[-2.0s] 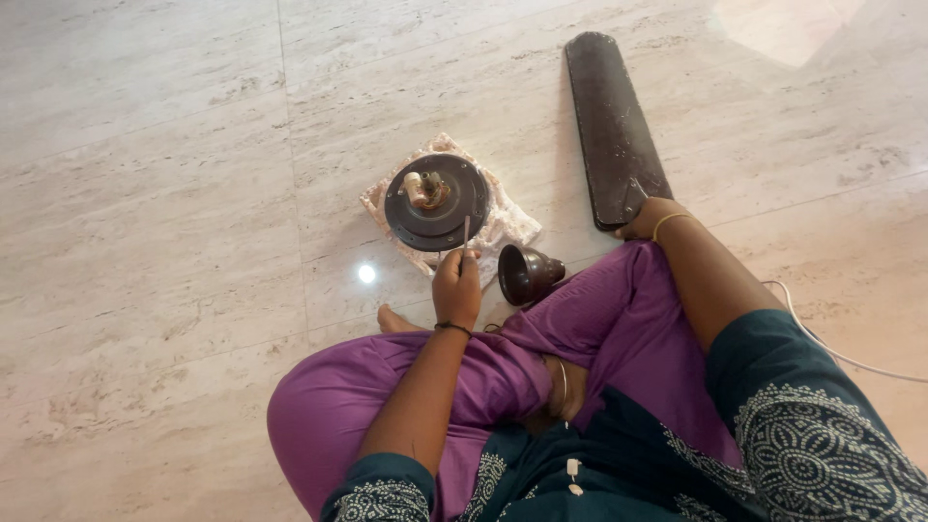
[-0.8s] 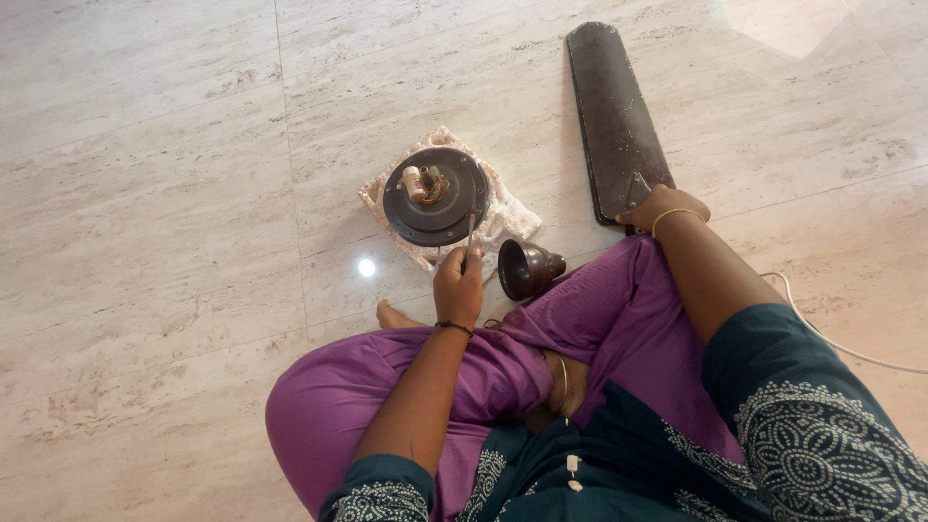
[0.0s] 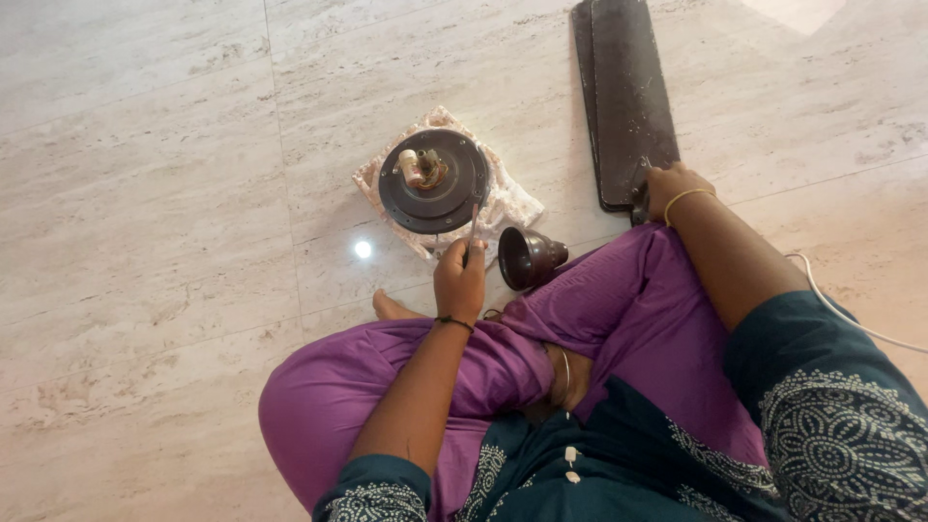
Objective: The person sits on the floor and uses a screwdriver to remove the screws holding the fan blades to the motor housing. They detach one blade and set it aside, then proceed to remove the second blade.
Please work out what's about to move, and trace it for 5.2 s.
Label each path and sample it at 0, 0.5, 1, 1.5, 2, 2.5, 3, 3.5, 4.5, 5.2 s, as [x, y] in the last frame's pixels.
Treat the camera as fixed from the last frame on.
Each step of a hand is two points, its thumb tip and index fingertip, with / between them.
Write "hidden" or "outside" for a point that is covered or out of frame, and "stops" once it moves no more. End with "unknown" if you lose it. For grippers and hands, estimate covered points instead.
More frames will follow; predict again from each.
dark brown fan blade: [634, 96] [637, 99] [633, 88] [607, 81] [579, 89] [609, 101] [611, 98] [596, 116] [595, 109] [586, 83]
dark brown fan blade: [589, 101] [589, 101] [589, 101] [569, 97] [543, 122] [565, 126] stops
black-handled screwdriver: [471, 238] [477, 239] [480, 237] [485, 235] [489, 236] [489, 239] [487, 240] [486, 242] [486, 234] [490, 231]
left hand: [478, 243]/[484, 246] [485, 243]/[489, 248] [488, 239]/[493, 243] [493, 236]/[497, 241] stops
right hand: [652, 216]/[651, 186] [638, 203]/[614, 167] [633, 209]/[601, 171] [633, 212]/[593, 184] [644, 215]/[593, 193] [662, 225]/[597, 185] [651, 214]/[593, 181] [626, 220]/[601, 191] [604, 204]/[642, 143] [604, 171]/[645, 127]

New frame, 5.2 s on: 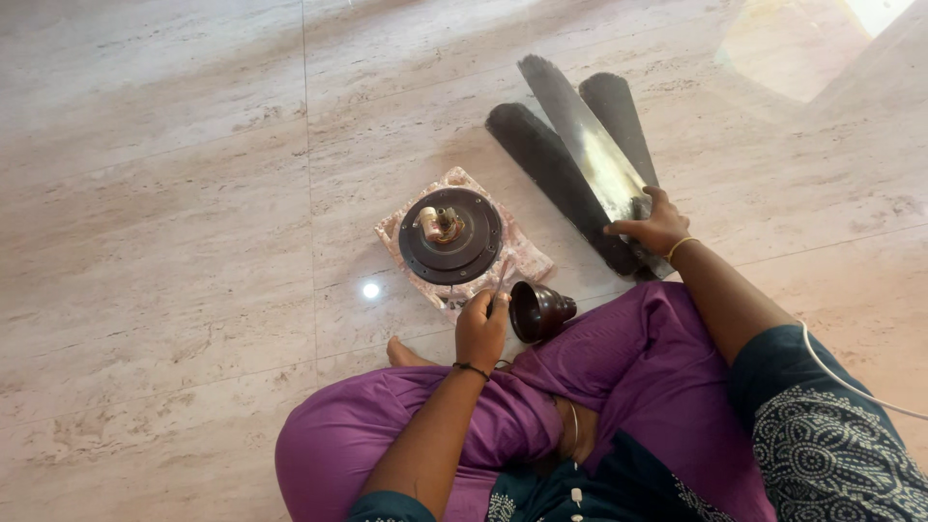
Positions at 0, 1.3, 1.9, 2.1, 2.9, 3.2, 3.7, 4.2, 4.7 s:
dark brown fan blade: [590, 149] [547, 109] [539, 113] [538, 115] [536, 152] [545, 159] [563, 168] [523, 189] [509, 184]
black-handled screwdriver: [497, 291] [508, 327] [508, 476] [497, 486] [480, 450] [538, 413] [517, 383] [521, 378] [512, 376]
left hand: [502, 297]/[505, 298] [528, 328]/[527, 317] [542, 486]/[552, 446] [528, 505]/[543, 464] [485, 449]/[492, 420] [537, 405]/[544, 398] [534, 376]/[534, 374] [537, 372]/[538, 368] [527, 370]/[528, 366]
right hand: [609, 233]/[648, 190] [567, 242]/[572, 207] [571, 244]/[569, 204] [573, 243]/[569, 205] [575, 232]/[565, 212] [589, 224]/[567, 228] [594, 213]/[572, 224] [579, 229]/[561, 252] [569, 232]/[558, 251]

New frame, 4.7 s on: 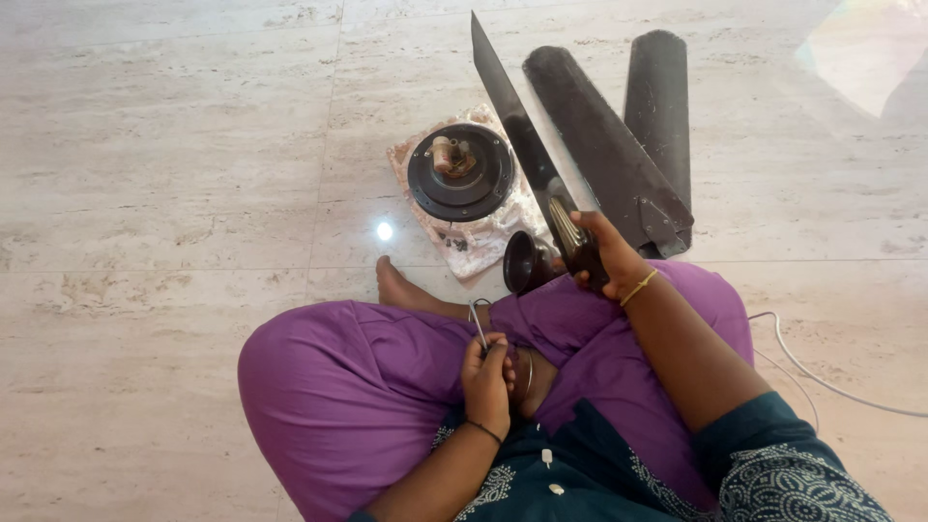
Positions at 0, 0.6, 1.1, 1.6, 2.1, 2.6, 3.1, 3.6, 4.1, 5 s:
dark brown fan blade: [528, 148] [515, 139] [478, 122] [383, 163] [390, 233] [364, 261] [316, 235] [279, 261] [307, 277] [351, 293]
black-handled screwdriver: [484, 345] [481, 343] [466, 336] [439, 319] [472, 344] [479, 342] [442, 321] [402, 312] [419, 311] [446, 312]
left hand: [501, 343]/[503, 340] [498, 344]/[499, 341] [470, 318]/[476, 329] [456, 291]/[475, 255] [488, 329]/[480, 325] [483, 321]/[483, 295] [450, 295]/[442, 281] [409, 290]/[399, 280] [422, 298]/[410, 288] [428, 309]/[423, 312]
right hand: [577, 212]/[562, 230] [571, 217]/[558, 232] [532, 245]/[533, 211] [511, 284]/[507, 212] [518, 315]/[495, 246] [516, 327]/[487, 261] [482, 300]/[465, 248] [442, 283]/[447, 251] [454, 277]/[457, 249] [454, 279]/[466, 262]

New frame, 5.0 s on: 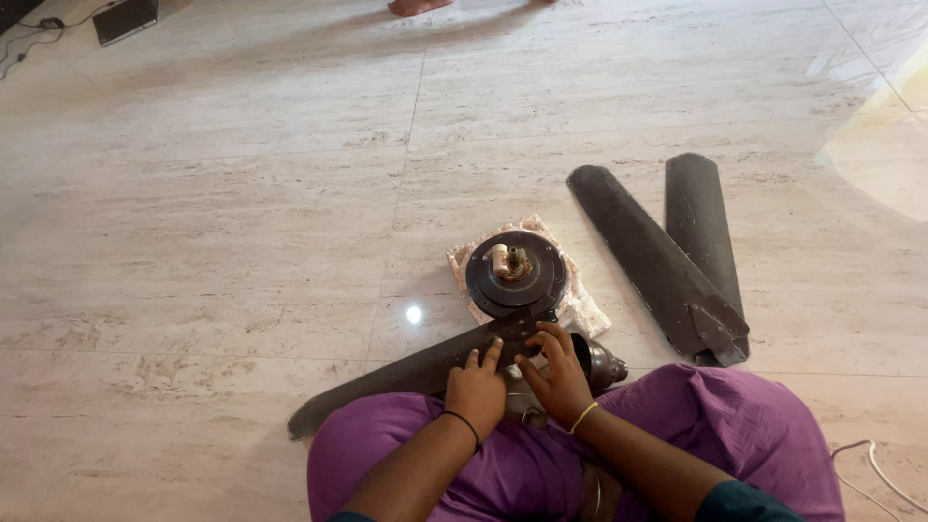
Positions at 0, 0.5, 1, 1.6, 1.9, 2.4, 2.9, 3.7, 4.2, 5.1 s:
dark brown fan blade: [420, 373] [415, 368] [411, 368] [415, 364] [413, 362] [414, 359] [382, 334] [342, 352] [346, 365] [342, 368]
black-handled screwdriver: [509, 393] [507, 390] [531, 365] [560, 335] [547, 343] [537, 358] [545, 351] [621, 342] [568, 370] [629, 305]
left hand: [492, 390]/[486, 392] [494, 387]/[489, 375] [533, 391]/[487, 378] [528, 394]/[488, 373] [523, 397]/[489, 374] [491, 391]/[479, 368] [469, 379]/[464, 284] [422, 361]/[425, 283] [417, 376]/[423, 297] [412, 379]/[416, 300]
right hand: [520, 362]/[531, 345] [502, 394]/[493, 375] [517, 412]/[509, 407] [535, 323]/[530, 339] [524, 332]/[518, 346] [518, 348]/[516, 357] [527, 339]/[527, 344] [599, 319]/[591, 325] [555, 361]/[548, 348] [628, 303]/[632, 284]

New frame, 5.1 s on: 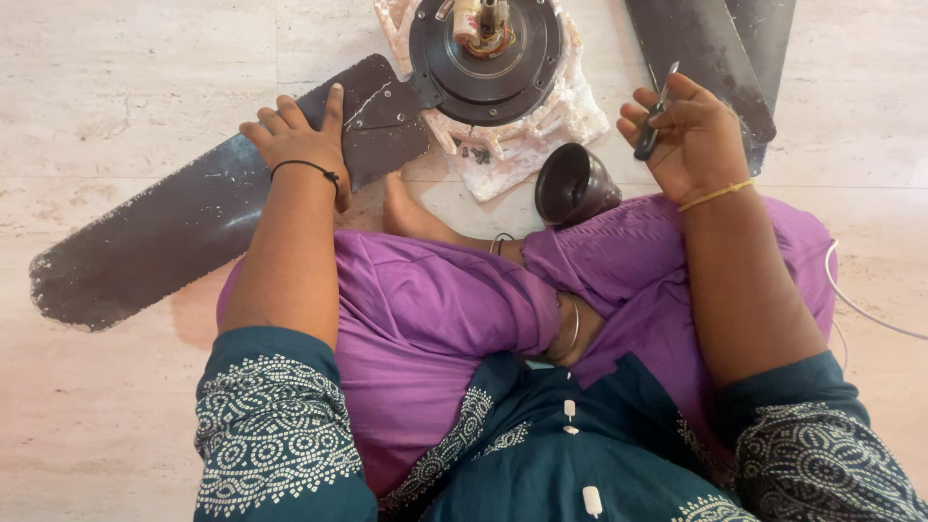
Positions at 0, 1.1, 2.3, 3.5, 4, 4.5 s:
dark brown fan blade: [232, 196] [237, 197] [241, 201] [253, 205] [266, 204] [203, 231]
black-handled screwdriver: [655, 113] [615, 109] [606, 127] stops
left hand: [342, 207]/[333, 85] [344, 208]/[331, 82] [343, 212]/[337, 89] [347, 215]/[336, 93] [364, 173]/[351, 92] [356, 223]/[346, 99]
right hand: [661, 111]/[668, 76] [609, 106]/[626, 86] [509, 169]/[501, 160] [467, 169]/[473, 166] [466, 156]/[450, 92] [471, 170]/[449, 98]

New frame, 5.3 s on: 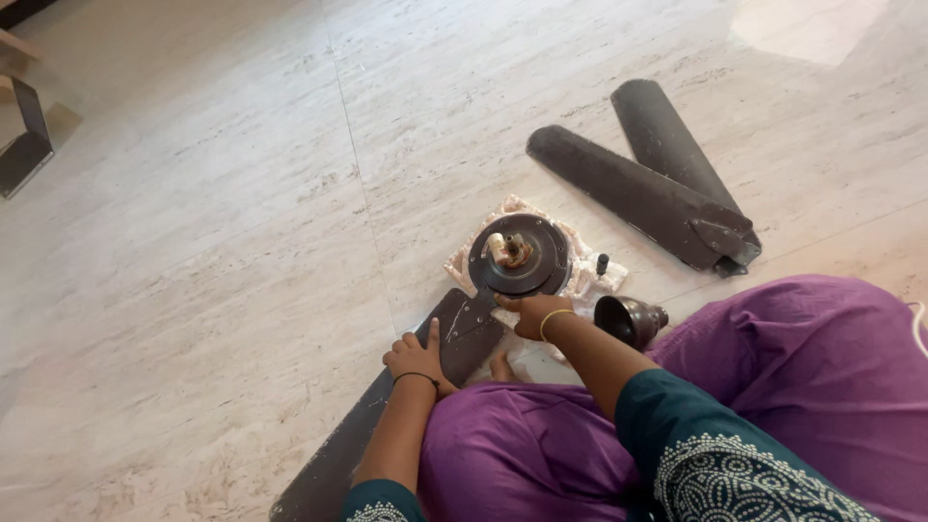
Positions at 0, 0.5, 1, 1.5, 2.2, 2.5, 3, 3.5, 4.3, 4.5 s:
dark brown fan blade: [384, 406] [392, 396] [373, 396] [380, 402] [388, 399] [392, 407] [417, 424] stops
left hand: [460, 395]/[433, 318] [460, 400]/[426, 317] [446, 399]/[423, 316] [440, 400]/[413, 323] [450, 377]/[405, 319] [437, 354]/[396, 335] [440, 331]/[407, 349] [441, 325]/[409, 341] [440, 323]/[418, 335] [445, 322]/[417, 334]
right hand: [525, 326]/[495, 294] [515, 331]/[488, 300] [508, 343]/[485, 298] [501, 351]/[474, 301] [498, 348]/[471, 299] [496, 348]/[469, 300] [498, 349]/[467, 304] [501, 339]/[472, 299] [505, 340]/[475, 302] [509, 337]/[480, 306]

